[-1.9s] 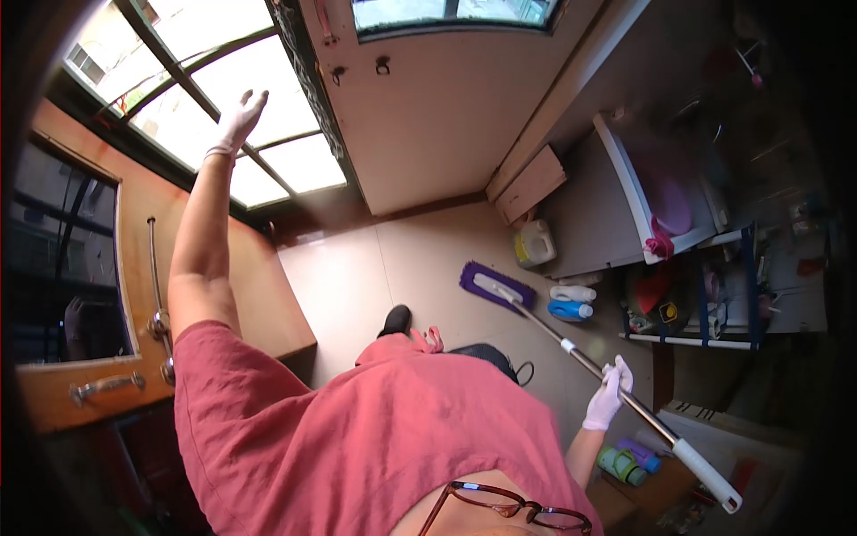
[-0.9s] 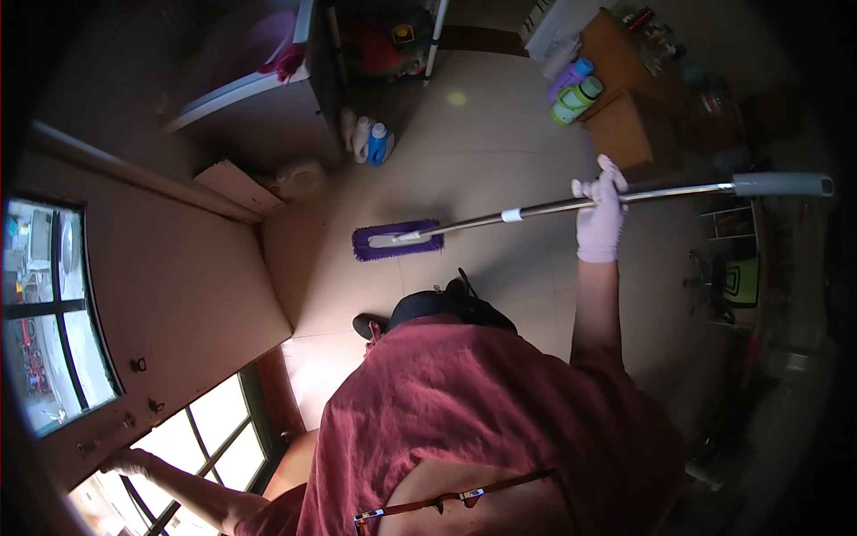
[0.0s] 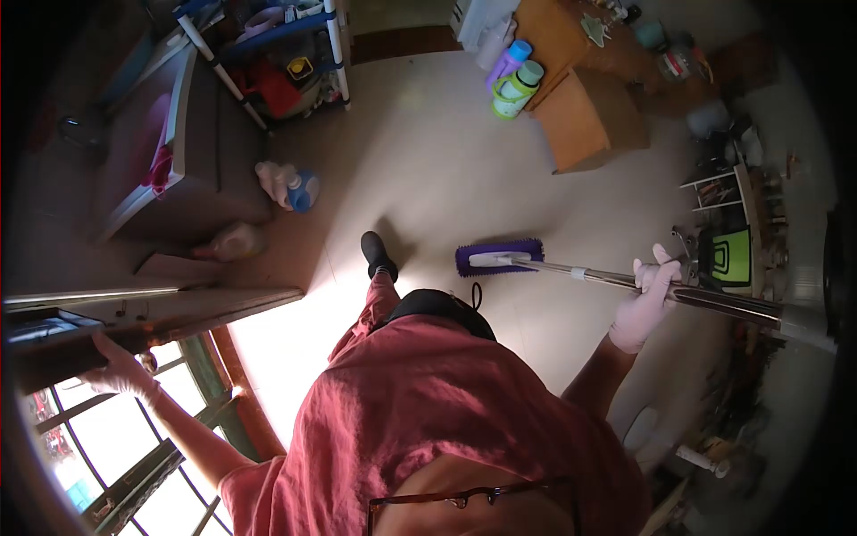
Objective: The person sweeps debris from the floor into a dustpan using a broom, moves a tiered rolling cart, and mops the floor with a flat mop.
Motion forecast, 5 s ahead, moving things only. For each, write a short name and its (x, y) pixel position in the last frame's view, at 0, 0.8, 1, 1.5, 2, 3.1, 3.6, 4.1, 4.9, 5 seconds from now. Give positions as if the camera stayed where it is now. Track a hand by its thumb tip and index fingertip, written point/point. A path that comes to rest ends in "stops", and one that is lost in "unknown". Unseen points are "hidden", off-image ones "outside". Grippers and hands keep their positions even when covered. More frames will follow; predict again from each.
purple flat mop with metal handle: (589, 275) (504, 30) outside outside outside (407, 40) outside outside (465, 33) (467, 23)
wooden door with glass pane: (147, 322) (132, 233) (136, 243) stops
left hand: (94, 328)/(78, 349) (101, 186)/(69, 206) (132, 169)/(93, 179) outside outside outside outside outside outside outside
right hand: (674, 263)/(657, 252) outside outside outside outside (368, 101)/(366, 102) (430, 26)/(435, 29) (455, 29)/(464, 33) (405, 94)/(402, 95) (406, 82)/(405, 84)

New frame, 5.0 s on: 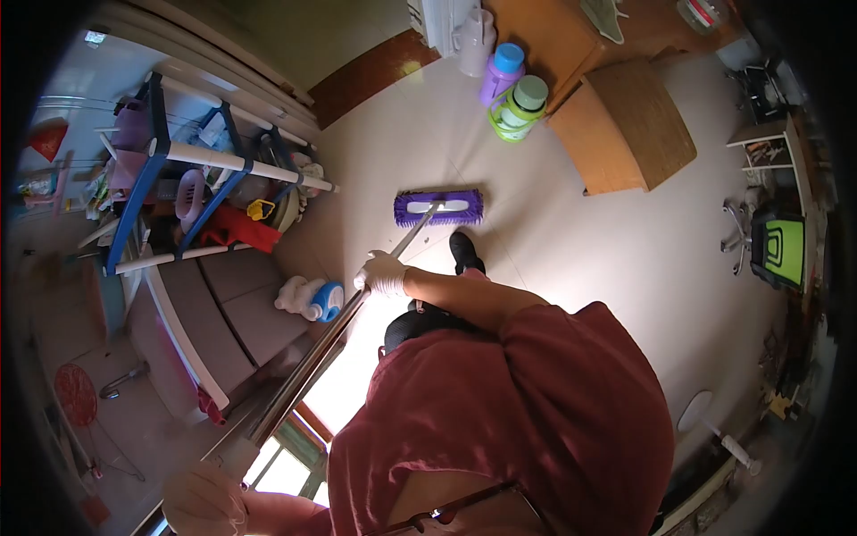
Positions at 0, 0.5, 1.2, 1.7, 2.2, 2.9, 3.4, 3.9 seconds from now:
purple flat mop with metal handle: (395, 253) (376, 78) (387, 242) (400, 426) (445, 358) (475, 400) (454, 511) (542, 443)
left hand: outside/(231, 534) (308, 168)/(304, 156) (365, 492)/(357, 490) outside outside outside outside outside
right hand: (366, 289)/(366, 291) (336, 127)/(339, 124) (371, 272)/(369, 271) (393, 446)/(393, 437) (400, 370)/(405, 363) (437, 394)/(437, 388) (429, 505)/(427, 497) (479, 419)/(481, 421)

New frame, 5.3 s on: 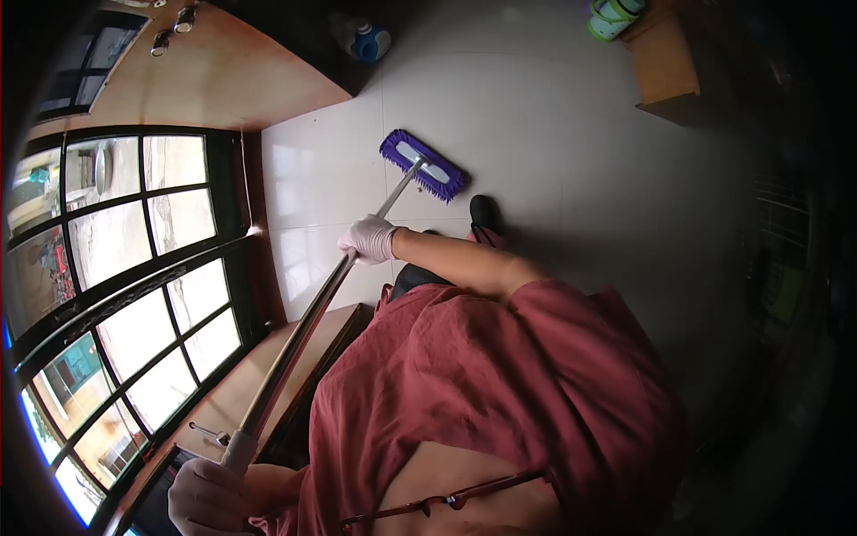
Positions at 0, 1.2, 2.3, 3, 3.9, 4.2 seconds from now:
purple flat mop with metal handle: (382, 213) (292, 296) (231, 127) (319, 152) (275, 195) (356, 185)
left hand: outside outside (164, 166)/(183, 180) (738, 467)/(665, 427) (343, 128)/(357, 153) (638, 164)/(597, 178)
right hand: (354, 255)/(354, 250) (334, 332)/(331, 326) (283, 188)/(287, 180) (394, 222)/(391, 216) (356, 215)/(351, 217) (436, 205)/(429, 205)

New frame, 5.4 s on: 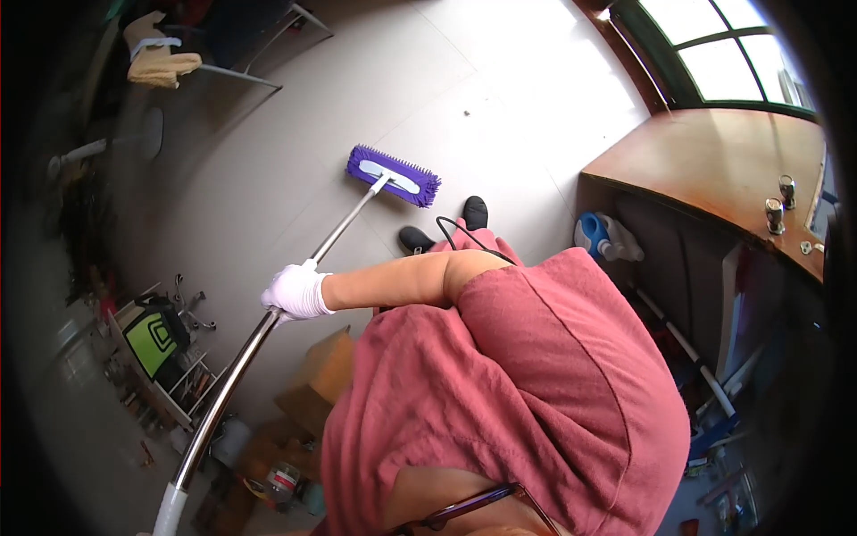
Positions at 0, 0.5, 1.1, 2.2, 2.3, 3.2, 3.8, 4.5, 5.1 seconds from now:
purple flat mop with metal handle: (315, 260) (325, 250) (370, 221) (247, 359) (252, 346) (310, 259) (294, 420) (289, 404) (343, 289)
right hand: (282, 325)/(280, 309) (318, 291)/(322, 287) (406, 183)/(421, 180) (285, 375)/(285, 368) (281, 372)/(281, 365) (366, 206)/(375, 194) (341, 402)/(337, 398) (327, 409)/(327, 401) (393, 232)/(404, 219)

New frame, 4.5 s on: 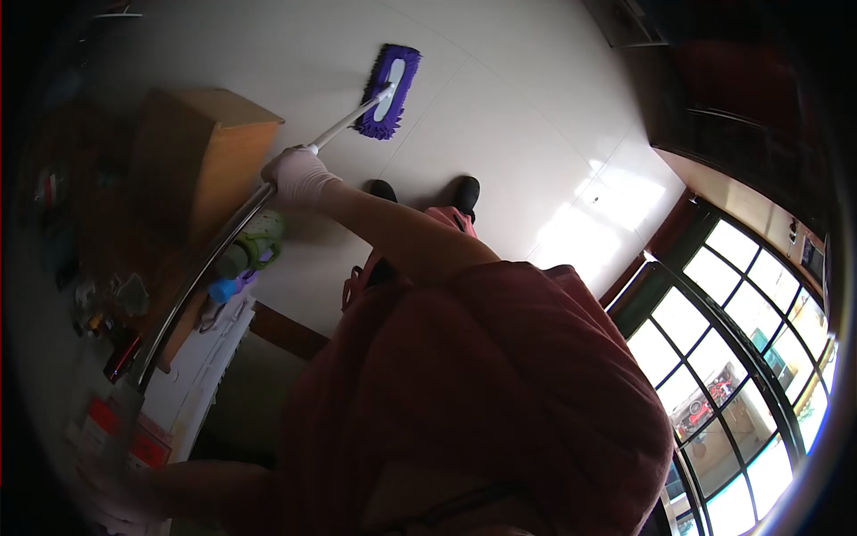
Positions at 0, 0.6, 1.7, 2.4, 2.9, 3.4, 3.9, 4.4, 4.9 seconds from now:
purple flat mop with metal handle: (312, 149) (581, 206) (202, 120) outside outside (605, 74) outside outside outside
right hand: (269, 199)/(278, 188) (545, 188)/(555, 195) (220, 186)/(225, 177) (233, 42)/(252, 38) (493, 18)/(505, 33) (562, 103)/(569, 106) (331, 5)/(341, 1) unknown

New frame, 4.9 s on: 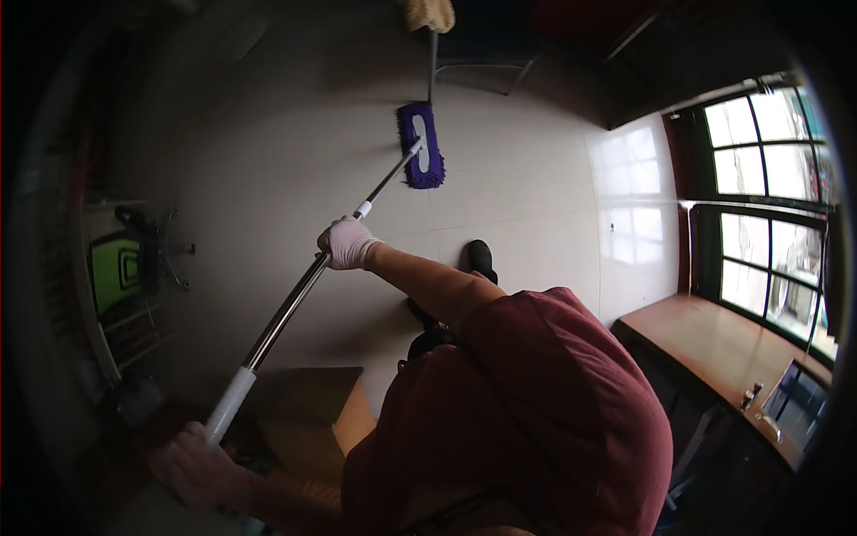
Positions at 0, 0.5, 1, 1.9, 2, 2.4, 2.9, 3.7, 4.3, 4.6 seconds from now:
purple flat mop with metal handle: (363, 210) (609, 197) (630, 198) (678, 294) (680, 287) (692, 299) (740, 233) (745, 198) (760, 172) (769, 169)
left hand: (183, 439)/(192, 443) (396, 284)/(430, 267) (503, 238)/(503, 230) (735, 46)/(723, 42) (774, 143)/(758, 132) (780, 209)/(774, 222) unknown
right hand: (328, 258)/(334, 254) (522, 204)/(526, 203) (557, 199)/(559, 196) (598, 242)/(598, 246) (617, 264)/(617, 269) (644, 279)/(638, 282) (679, 190)/(681, 183) (676, 162)/(679, 163) (708, 150)/(708, 149) (721, 149)/(721, 147)

